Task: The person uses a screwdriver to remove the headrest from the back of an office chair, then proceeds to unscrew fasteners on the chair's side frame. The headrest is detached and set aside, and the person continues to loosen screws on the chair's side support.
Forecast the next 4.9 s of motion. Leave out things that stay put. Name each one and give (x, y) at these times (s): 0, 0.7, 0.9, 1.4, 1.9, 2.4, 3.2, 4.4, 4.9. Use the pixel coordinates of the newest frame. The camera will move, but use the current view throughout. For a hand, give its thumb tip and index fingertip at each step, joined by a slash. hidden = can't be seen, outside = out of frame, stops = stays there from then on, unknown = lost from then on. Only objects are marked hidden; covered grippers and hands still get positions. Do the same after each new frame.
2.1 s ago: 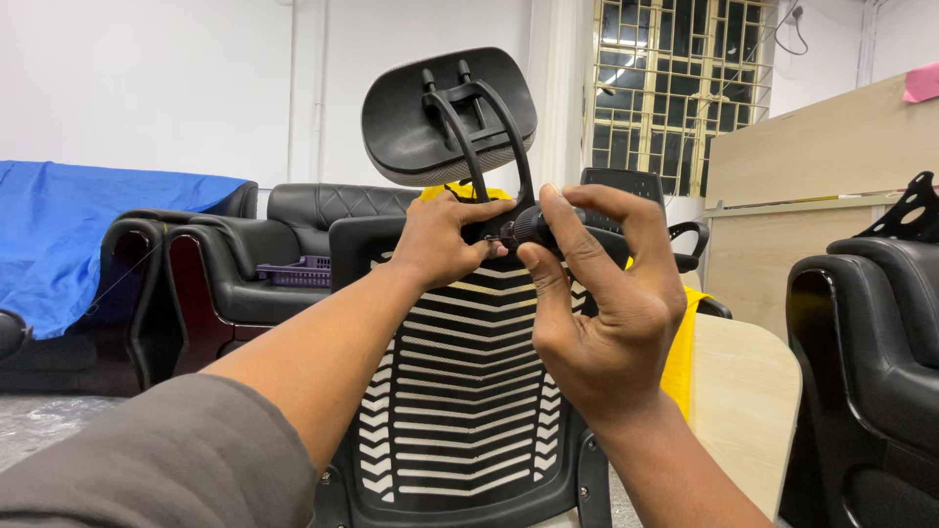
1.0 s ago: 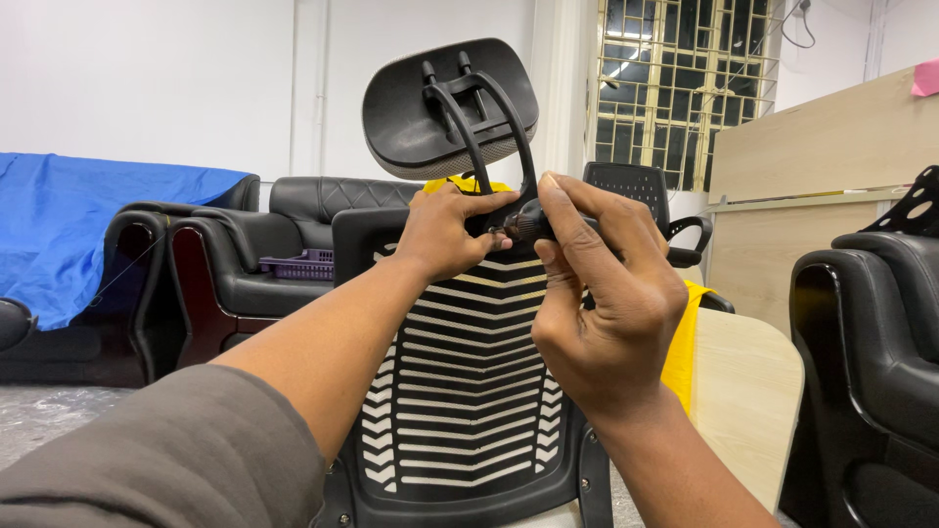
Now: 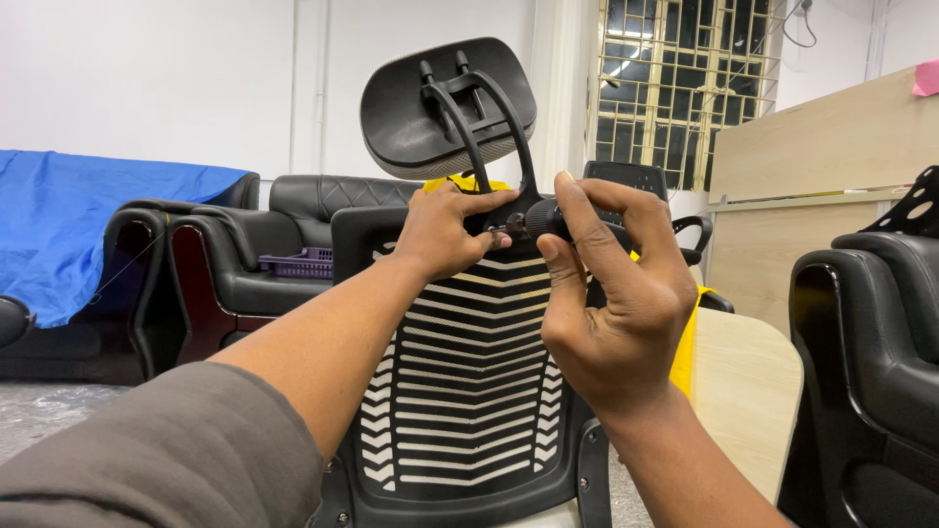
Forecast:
black-handled screwdriver: (544, 219) (533, 219) (536, 219) (539, 220) (526, 229) (528, 225) (571, 211) (577, 199) (576, 202)
right hand: (546, 235)/(559, 183) (552, 229)/(543, 164) (529, 241)/(548, 184) (530, 241)/(555, 184) (514, 254)/(539, 198) (519, 250)/(543, 194) (546, 218)/(594, 181) (555, 201)/(602, 170) (550, 203)/(600, 173)

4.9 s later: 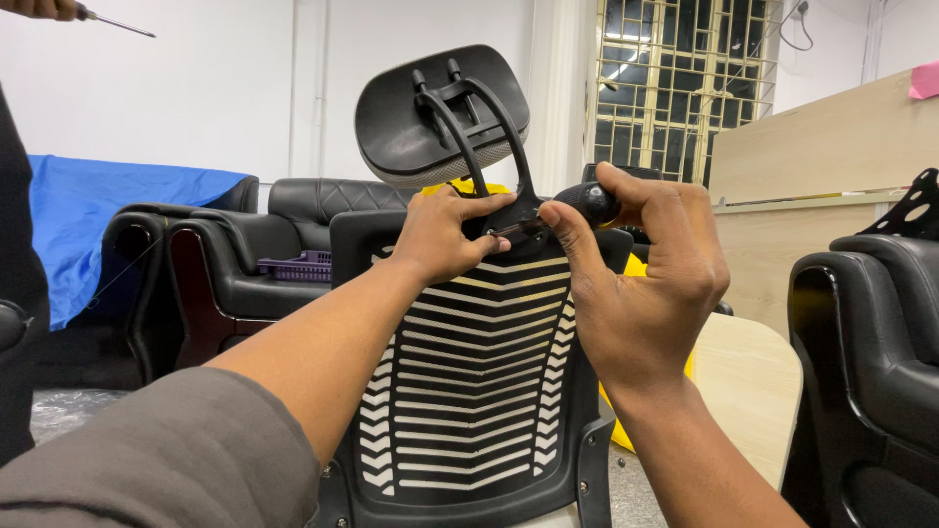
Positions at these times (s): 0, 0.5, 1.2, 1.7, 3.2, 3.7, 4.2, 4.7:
black-handled screwdriver: (572, 207) (579, 211) (591, 209) (592, 212) (566, 218) stops
right hand: (547, 208)/(596, 179) (555, 210)/(609, 185) (567, 205)/(621, 189) (572, 205)/(627, 191) (543, 232)/(583, 172) (552, 235)/(580, 179) (539, 245)/(580, 187) (542, 236)/(577, 177)

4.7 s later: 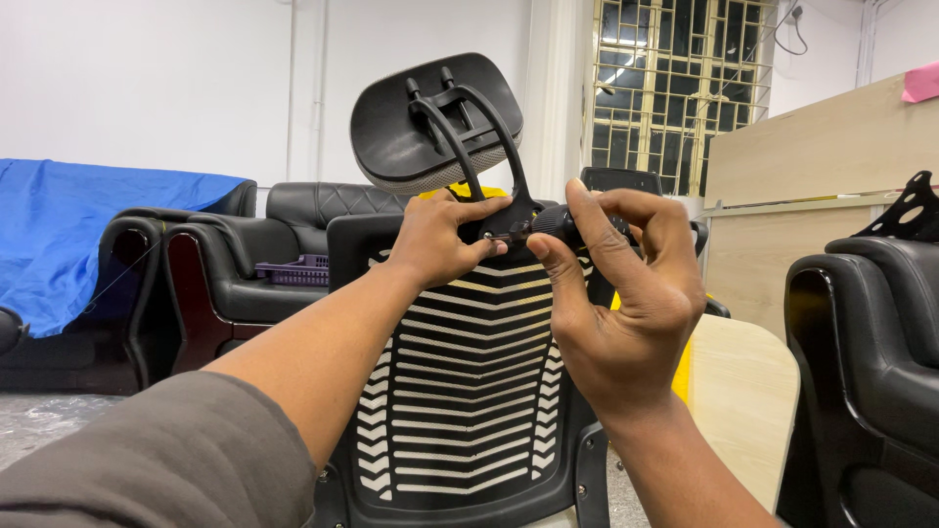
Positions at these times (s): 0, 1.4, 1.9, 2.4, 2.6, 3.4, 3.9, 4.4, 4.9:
black-handled screwdriver: (553, 224) (584, 216) (581, 210) (579, 207) (580, 207) (572, 208) (566, 205) (566, 213) (565, 218)
right hand: (536, 240)/(570, 182) (601, 218)/(624, 179) (581, 212)/(634, 171) (573, 207)/(621, 192) (572, 210)/(617, 193) (555, 214)/(605, 193) (569, 214)/(591, 168) (552, 223)/(594, 182) (573, 231)/(594, 191)

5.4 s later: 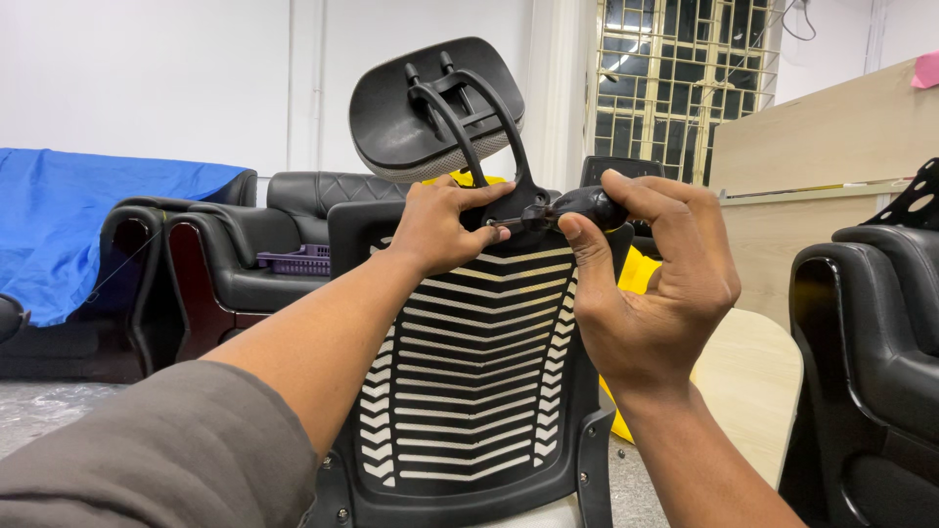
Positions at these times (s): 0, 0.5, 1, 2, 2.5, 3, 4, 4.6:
right hand: (567, 211)/(605, 190) (563, 219)/(605, 188) (574, 210)/(607, 171) (590, 211)/(612, 163) (586, 213)/(614, 173) (591, 213)/(614, 166) (592, 214)/(612, 171) (574, 209)/(600, 165)

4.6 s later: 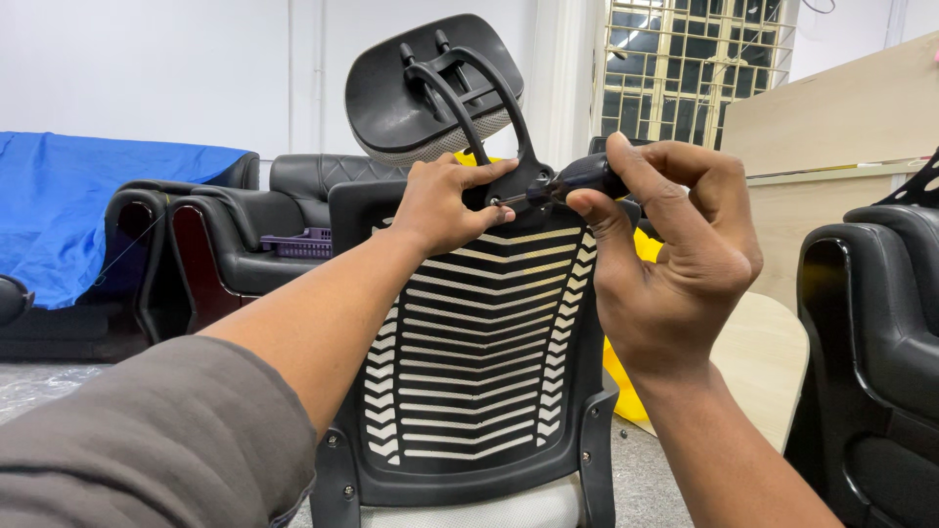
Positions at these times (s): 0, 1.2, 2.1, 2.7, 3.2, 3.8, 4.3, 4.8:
right hand: (579, 184)/(607, 137) (595, 185)/(623, 158) (607, 186)/(637, 139) (604, 190)/(627, 138) (600, 185)/(627, 138) (603, 190)/(625, 138) (593, 187)/(623, 139) (576, 190)/(608, 152)

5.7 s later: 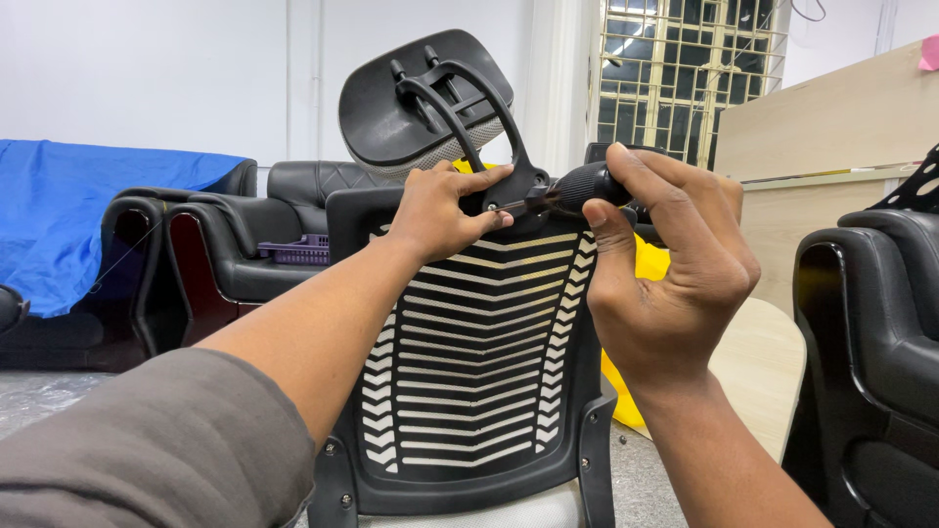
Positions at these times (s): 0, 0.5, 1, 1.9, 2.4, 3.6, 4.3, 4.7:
right hand: (593, 196)/(613, 151) (577, 199)/(619, 165) (601, 194)/(622, 161) (594, 193)/(630, 141) (579, 193)/(631, 178) (582, 184)/(630, 168) (601, 175)/(647, 154) (575, 191)/(623, 121)

